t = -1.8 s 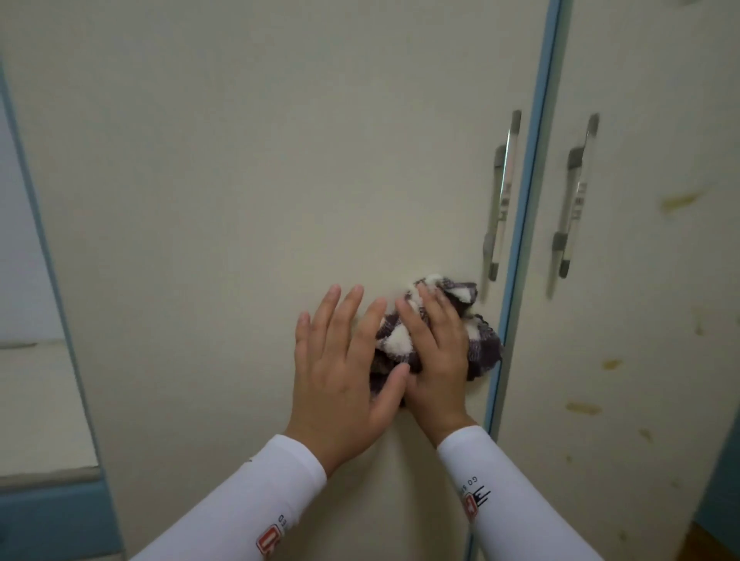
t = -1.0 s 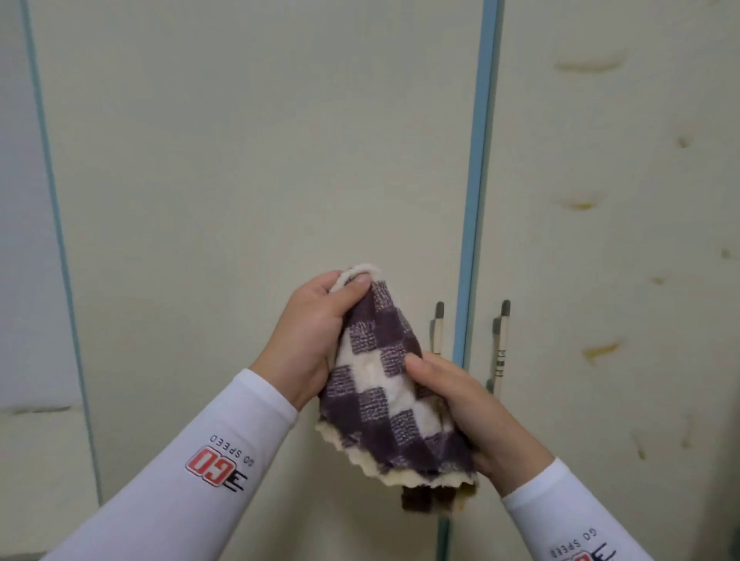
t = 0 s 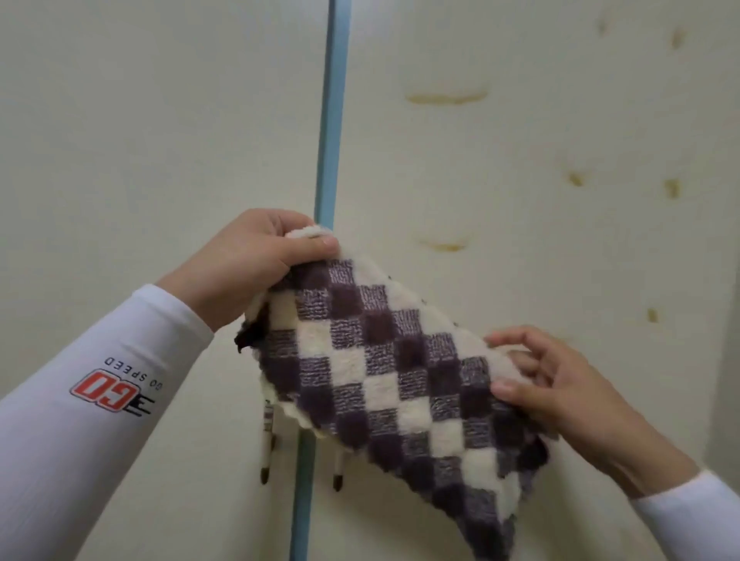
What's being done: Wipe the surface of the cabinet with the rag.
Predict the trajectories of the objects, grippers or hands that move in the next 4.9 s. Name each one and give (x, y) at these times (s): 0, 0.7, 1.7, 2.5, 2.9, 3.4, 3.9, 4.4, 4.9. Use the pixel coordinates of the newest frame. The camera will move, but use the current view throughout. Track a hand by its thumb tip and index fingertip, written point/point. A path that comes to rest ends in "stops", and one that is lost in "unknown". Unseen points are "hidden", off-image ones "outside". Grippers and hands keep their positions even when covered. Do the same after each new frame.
purple and white checkered rag: (393, 382) (457, 290) (455, 270) outside outside outside outside outside outside
left hand: (340, 244)/(339, 258) (355, 210)/(337, 221) (456, 255)/(411, 213) outside outside outside outside outside outside
right hand: (491, 393)/(484, 353) (550, 243)/(523, 245) (455, 271)/(458, 226) outside outside outside outside outside outside

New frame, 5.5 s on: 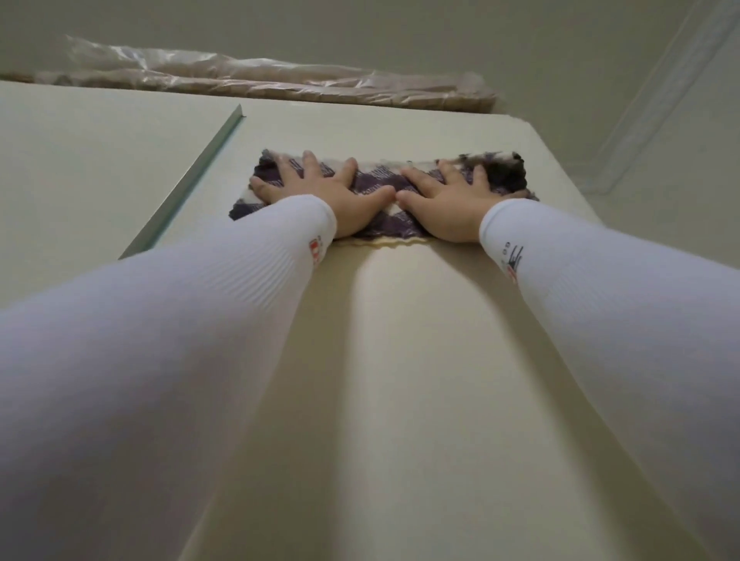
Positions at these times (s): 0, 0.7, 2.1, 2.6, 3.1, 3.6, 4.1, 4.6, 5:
purple and white checkered rag: (387, 197) (490, 281) (257, 401) (481, 518) (545, 510) outside outside outside hidden
left hand: (394, 189)/(353, 159) (507, 266)/(448, 215) (254, 381)/(214, 288) (503, 501)/(416, 359) (587, 482)/(464, 348) outside outside outside unknown
right hand: (399, 189)/(404, 163) (511, 271)/(509, 232) (274, 397)/(299, 320) (515, 529)/(519, 407) (578, 529)/(568, 407) outside outside outside unknown

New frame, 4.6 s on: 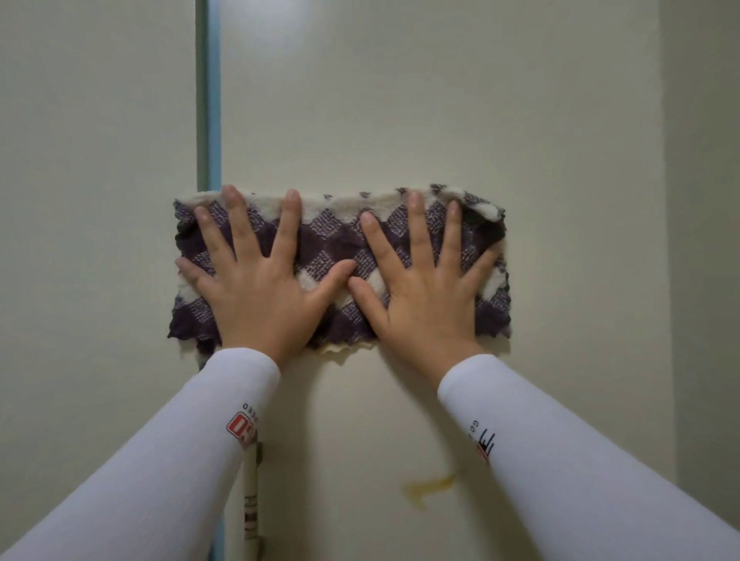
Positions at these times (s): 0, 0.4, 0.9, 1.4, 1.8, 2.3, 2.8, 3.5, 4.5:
purple and white checkered rag: (342, 270) (376, 349) (437, 397) (551, 395) (544, 515) (485, 406) outside (519, 473) outside
left hand: (350, 259)/(290, 188) (386, 336)/(337, 274) (452, 383)/(394, 317) (559, 389)/(510, 323) (551, 512)/(511, 438) (490, 398)/(440, 332) outside/(459, 503) (520, 461)/(468, 401) outside/(421, 537)
right hand: (355, 271)/(373, 213) (391, 351)/(403, 295) (454, 398)/(454, 338) (564, 402)/(557, 347) (554, 522)/(545, 458) (492, 414)/(499, 347) outside/(499, 523) (530, 467)/(530, 411) outside/(498, 549)

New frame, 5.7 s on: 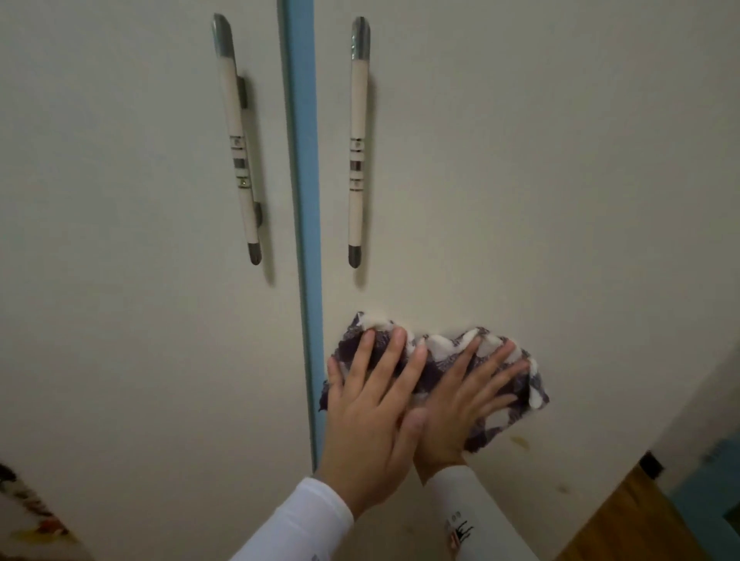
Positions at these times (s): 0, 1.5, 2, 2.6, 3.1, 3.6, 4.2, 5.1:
purple and white checkered rag: (430, 382) (479, 447) (580, 466) (441, 465) (375, 460) (426, 494) (551, 520) (390, 517)
left hand: (419, 395)/(420, 338) (396, 458)/(362, 386) (398, 431)/(363, 380) (398, 431)/(367, 385) (360, 473)/(362, 420) (401, 476)/(376, 440) (405, 476)/(375, 441) (380, 533)/(357, 474)
right hand: (434, 348)/(484, 323) (436, 431)/(451, 403) (548, 445)/(583, 410) (400, 452)/(424, 423) (327, 473)/(339, 423) (383, 490)/(388, 461) (515, 498)/(536, 469) (350, 512)/(362, 487)

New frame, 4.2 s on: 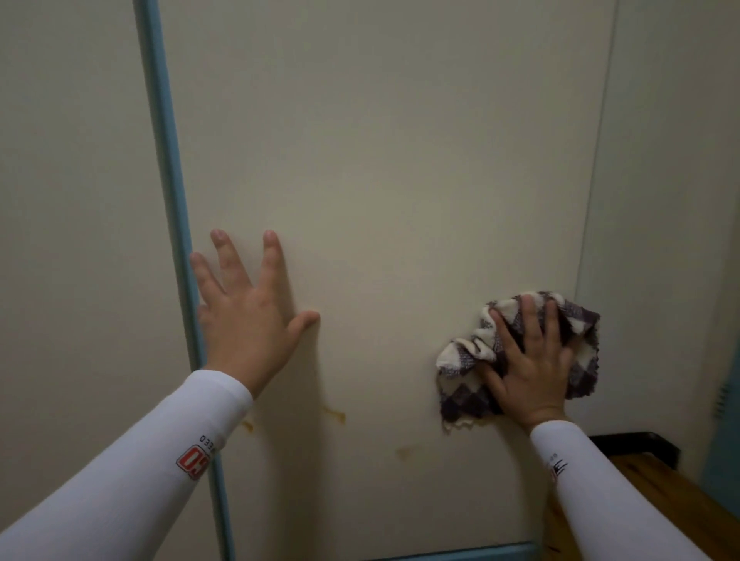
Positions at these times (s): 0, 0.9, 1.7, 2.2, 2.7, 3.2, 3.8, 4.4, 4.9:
purple and white checkered rag: (523, 359) (309, 399) (393, 457) (506, 459) (505, 521) (431, 540) (306, 531) (299, 478) (391, 371)
left hand: (316, 304)/(262, 226) (270, 347)/(244, 288) (299, 383)/(249, 327) (307, 410)/(249, 326) (306, 409)/(247, 324) (308, 408)/(247, 322) (308, 409)/(252, 327) (309, 389)/(250, 325) (289, 382)/(251, 326)
right hand: (474, 344)/(490, 300) (253, 402)/(266, 349) (354, 463)/(338, 424) (465, 447)/(474, 407) (473, 522)/(491, 480) (397, 517)/(421, 479) outside/(245, 514) (268, 474)/(236, 458) (335, 377)/(337, 330)

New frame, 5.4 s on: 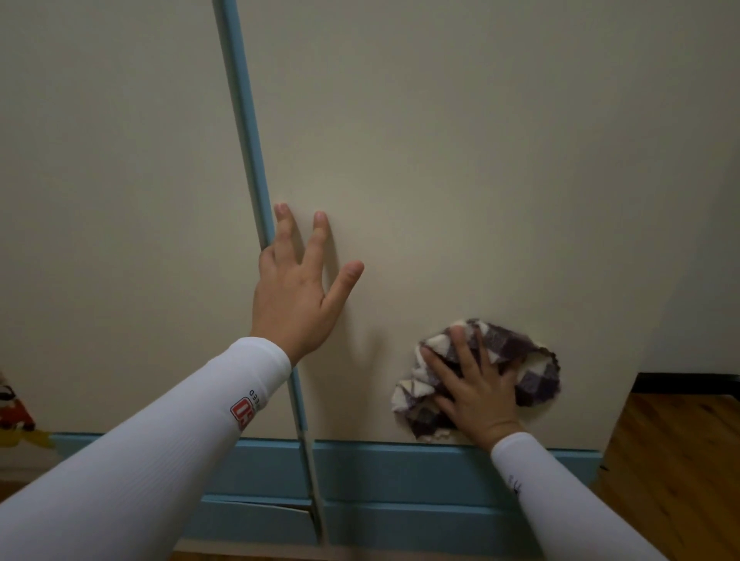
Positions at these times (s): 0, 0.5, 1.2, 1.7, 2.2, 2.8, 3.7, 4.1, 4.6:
purple and white checkered rag: (474, 378) (471, 374) (534, 418) (379, 401) (355, 335) (531, 267) (408, 185) (348, 158) (600, 78)
left hand: (356, 261)/(318, 208) (350, 272)/(315, 220) (339, 287)/(314, 232) (342, 295)/(315, 235) (347, 267)/(311, 217) (391, 247)/(327, 194) (322, 171)/(284, 129) (315, 133)/(272, 75) (341, 92)/(296, 42)
right hand: (429, 385)/(425, 334) (419, 377)/(415, 333) (517, 382)/(575, 396) (328, 416)/(351, 348) (293, 335)/(306, 279) (456, 272)/(502, 195) (328, 202)/(349, 112) (291, 183)/(250, 112) (516, 69)/outside

